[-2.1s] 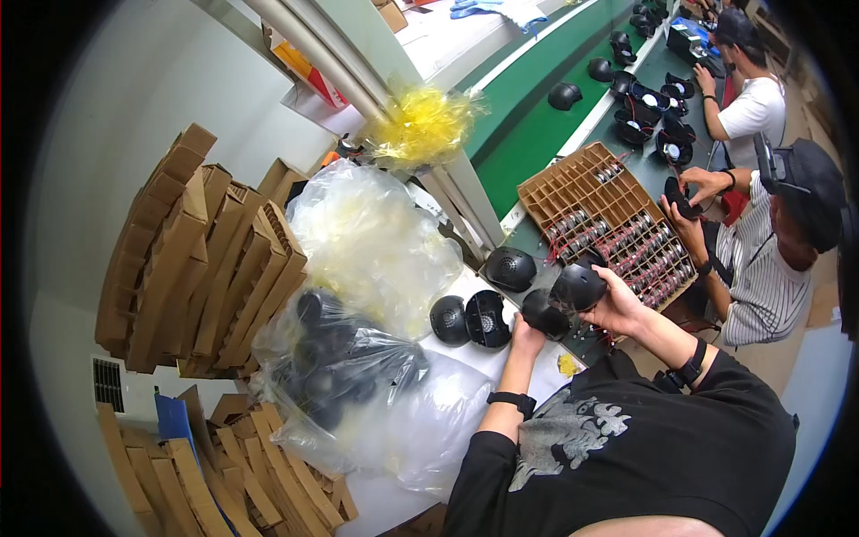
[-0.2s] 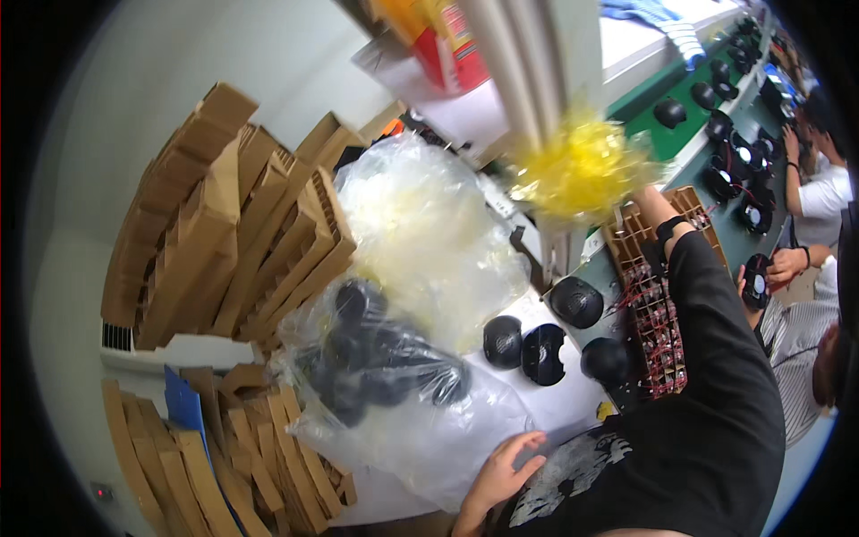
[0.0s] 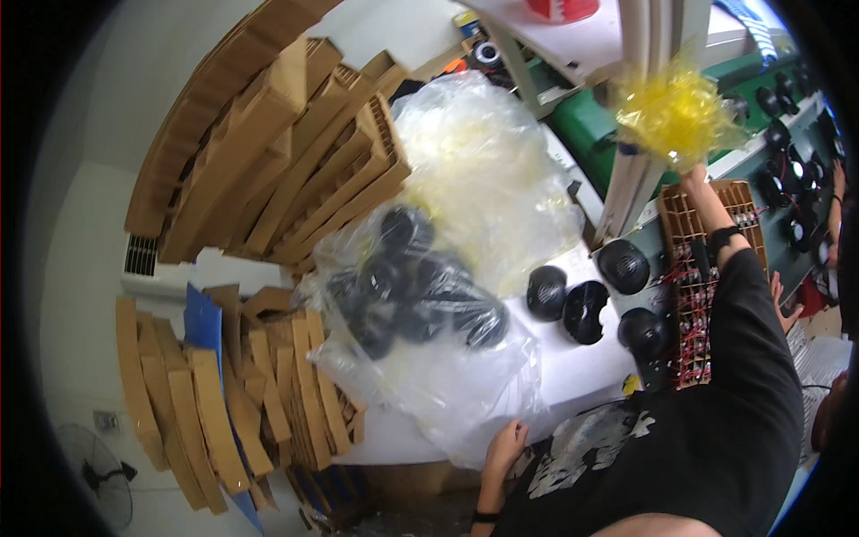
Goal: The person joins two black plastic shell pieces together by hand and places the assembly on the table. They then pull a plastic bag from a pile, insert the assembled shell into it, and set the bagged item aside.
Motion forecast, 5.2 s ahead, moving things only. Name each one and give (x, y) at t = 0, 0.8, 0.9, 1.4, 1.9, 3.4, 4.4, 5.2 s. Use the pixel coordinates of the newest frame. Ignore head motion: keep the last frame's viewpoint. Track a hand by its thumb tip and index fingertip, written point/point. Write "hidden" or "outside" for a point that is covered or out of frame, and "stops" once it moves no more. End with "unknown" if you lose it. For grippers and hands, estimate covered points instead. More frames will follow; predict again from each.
black plastic shell half: (481, 320) (492, 330) (495, 353) (519, 444) (535, 472) (513, 400) (566, 453) (634, 291)
black plastic shell half: hidden hidden hidden hidden hidden hidden (634, 498) (724, 360)
left hand: (526, 427)/(519, 421) (513, 341)/(488, 317) (518, 353)/(489, 336) (500, 443)/(493, 434) (505, 471)/(495, 440) (499, 398)/(484, 381) (504, 420)/(543, 379) (603, 274)/(625, 268)
right hand: (686, 147)/(681, 148) (656, 295)/(646, 282) (648, 308)/(639, 293) (556, 418)/(544, 395) (564, 456)/(553, 444) (768, 244)/(758, 241) (617, 415)/(588, 348) (720, 321)/(696, 319)

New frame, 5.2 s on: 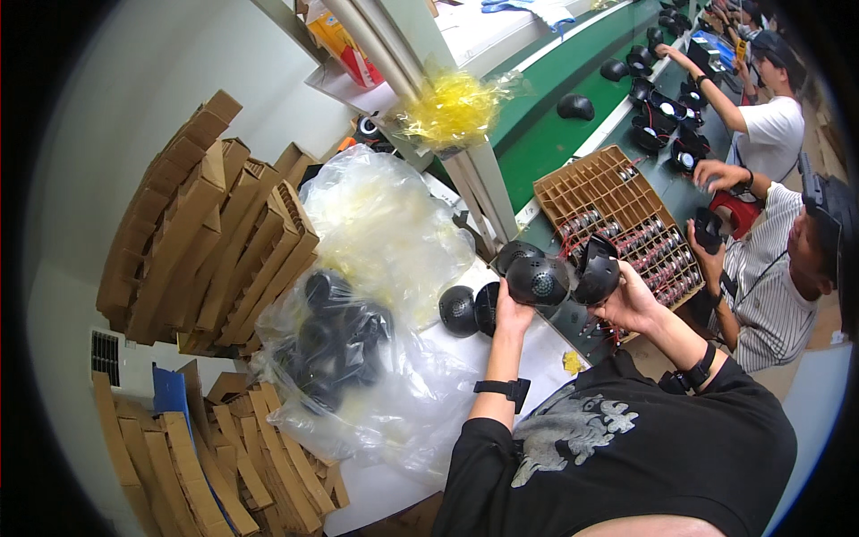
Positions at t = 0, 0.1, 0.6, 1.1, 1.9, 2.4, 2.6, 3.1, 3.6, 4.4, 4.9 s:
black plastic shell half: (537, 281) (542, 290) (548, 307) stops
black plastic shell half: (595, 271) (596, 273) (580, 276) (562, 217) (553, 152) (552, 148) (552, 146) (551, 139) stops
black plastic shell half: hidden hidden hidden hidden hidden hidden hidden (356, 369) (458, 411) (467, 391) (488, 395)
strip of clear tape: hidden hidden hidden hidden hidden hidden hidden hidden hidden (475, 374) (493, 375)
left hand: (502, 278)/(520, 265) (512, 285)/(530, 275) (528, 288)/(519, 274) (567, 305)/(563, 302) (480, 292)/(455, 273) (471, 451)/(461, 448) (466, 416)/(451, 407) (390, 378)/(353, 375) (436, 405)/(426, 403) (441, 409)/(431, 384) (469, 401)/(455, 377)
right hand: (613, 260)/(588, 270) (613, 259)/(589, 268) (597, 260)/(575, 273) (580, 204)/(553, 214) (555, 133)/(548, 141) (547, 161)/(542, 163) (544, 169)/(534, 168) (553, 233)/(542, 226) (530, 300)/(515, 284) (511, 395)/(485, 390) (526, 399)/(519, 391)

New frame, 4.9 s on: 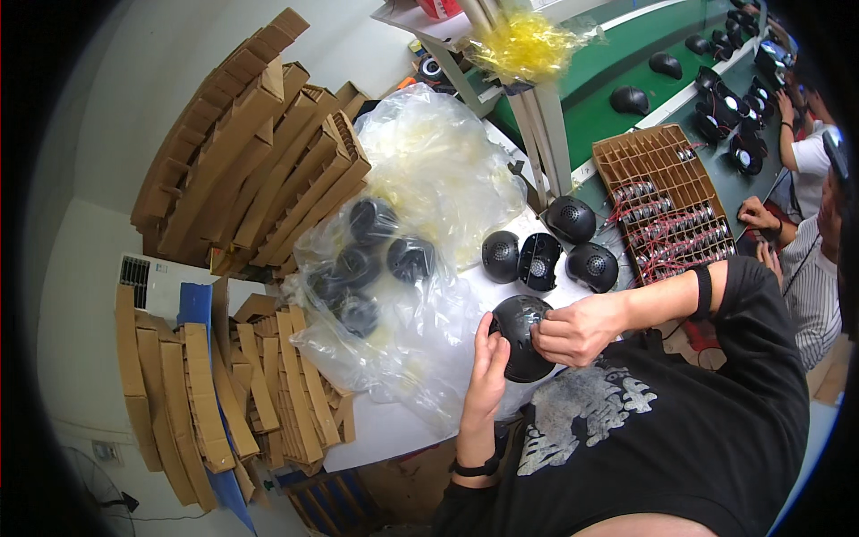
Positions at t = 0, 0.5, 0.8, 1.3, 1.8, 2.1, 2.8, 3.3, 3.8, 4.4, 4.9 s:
black plastic shell half: (522, 338) (507, 325) (515, 324) (490, 298) (454, 328) (486, 343) (500, 341) (512, 263) (531, 284) (480, 301) (485, 303)
black plastic shell half: hidden hidden hidden hidden hidden hidden (544, 250) (591, 235) (584, 243) (579, 247) (599, 266)
strip of clear tape: (532, 317) (521, 316) (521, 314) (531, 296) (600, 50) hidden hidden hidden hidden hidden hidden
left hand: (502, 341)/(492, 315) (500, 335)/(474, 307) (500, 317)/(482, 299) (497, 327)/(451, 292) (465, 356)/(411, 323) (460, 373)/(434, 323) (423, 320)/(462, 303) (466, 251)/(489, 234) (485, 258)/(511, 243) (447, 292)/(460, 280) (452, 289)/(466, 279)
right hand: (559, 349)/(553, 339) (535, 343)/(531, 317) (533, 349)/(527, 338) (570, 272)/(568, 282) (625, 49)/(625, 48) (527, 100)/(533, 63) (571, 225)/(530, 224) (599, 233)/(584, 234) (594, 237)/(579, 241) (572, 260)/(590, 225) (546, 292)/(521, 261)

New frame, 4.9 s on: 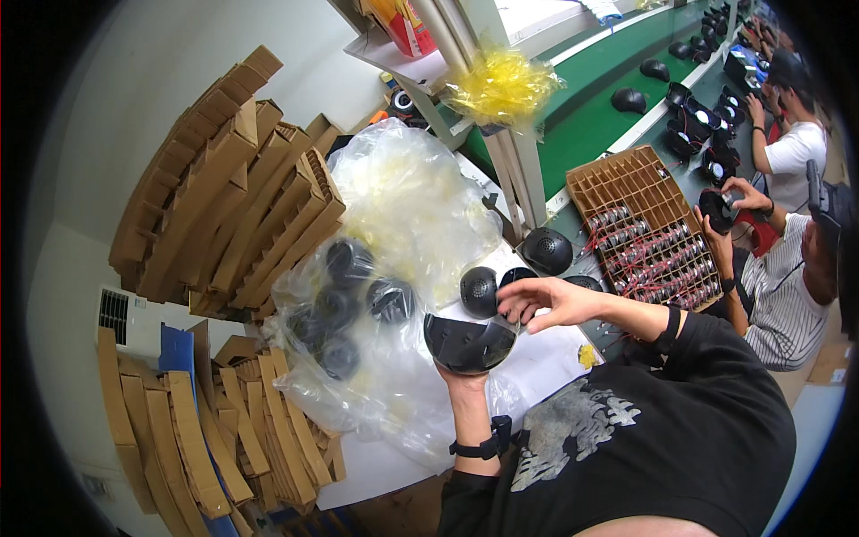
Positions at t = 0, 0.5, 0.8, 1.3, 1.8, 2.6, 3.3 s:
black plastic shell half: (468, 344) (395, 388) (474, 346) (518, 318) (585, 161) (591, 144) (598, 125)
left hand: (434, 330)/(447, 320) (369, 389)/(374, 373) (438, 350)/(445, 330) (481, 330)/(501, 310) (503, 396)/(513, 390) (424, 343)/(405, 329) (432, 318)/(408, 301)
right hand: (529, 331)/(502, 301) (537, 106)/(548, 103) (524, 102)/(541, 86) (544, 350)/(518, 301) (573, 171)/(595, 146) (613, 167)/(621, 150) (587, 234)/(582, 207)

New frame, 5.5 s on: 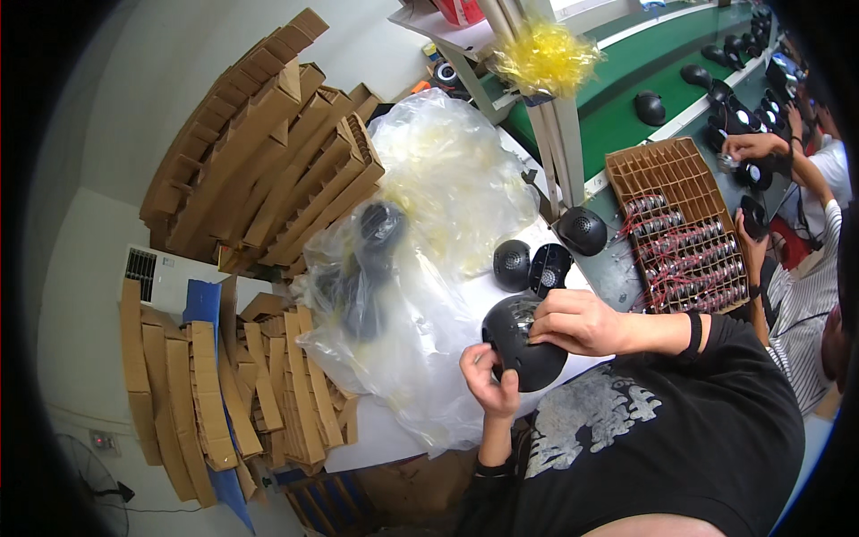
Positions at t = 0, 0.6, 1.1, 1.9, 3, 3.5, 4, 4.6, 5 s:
black plastic shell half: (523, 342) (478, 324) (525, 352) (543, 383) (561, 346) (477, 325) (471, 328) (475, 331) (529, 306)
black plastic shell half: hidden hidden hidden (570, 311) (588, 225) (591, 272) (603, 282) stops
left hand: (516, 369)/(484, 347) (482, 327)/(454, 313) (489, 358)/(488, 323) (486, 347)/(512, 361) (511, 320)/(521, 345) (433, 319)/(453, 304) (430, 329)/(443, 313) (439, 334)/(445, 314) (487, 317)/(506, 294)
right hand: (539, 345)/(538, 333) (675, 157)/(668, 166) (568, 97)/(574, 64) (577, 284)/(551, 274) (610, 196)/(594, 200) (587, 295)/(589, 254) (552, 274)/(551, 267) (566, 54)/(589, 21) (562, 338)/(531, 274)

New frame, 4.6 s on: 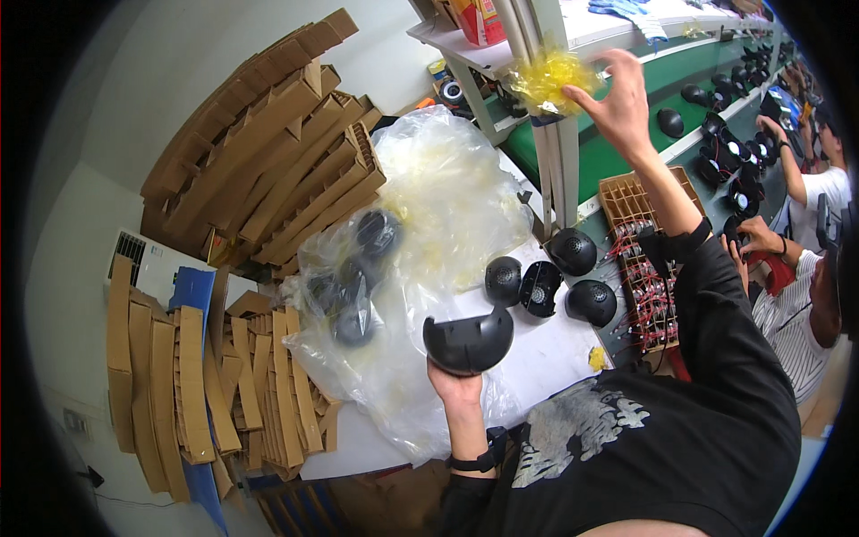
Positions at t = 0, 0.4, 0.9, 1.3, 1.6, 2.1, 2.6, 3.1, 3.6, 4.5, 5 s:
black plastic shell half: (468, 341) (531, 301) (612, 177) hidden hidden hidden (629, 140) stops
black plastic shell half: hidden hidden (349, 325) (349, 325) (349, 325) (360, 323) (407, 402) (479, 416) (493, 409) (513, 388) (502, 390)
left hand: (430, 344)/(438, 324) (479, 330)/(499, 308) (510, 392)/(521, 391) (466, 416)/(458, 413) (428, 376)/(409, 363) (385, 327)/(364, 321) (419, 404)/(398, 409) (472, 398)/(460, 396) (473, 392)/(471, 385) (467, 363)/(462, 367) (464, 364)/(468, 364)
right hand: (572, 83)/(596, 54) (553, 349)/(528, 285) (620, 195)/(635, 178) (655, 150)/(664, 152) (641, 161)/(650, 159) (651, 206)/(655, 183) (572, 286)/(564, 277) (541, 383)/(528, 370) (484, 413)/(481, 402) (503, 394)/(492, 388) (539, 407)/(485, 378)

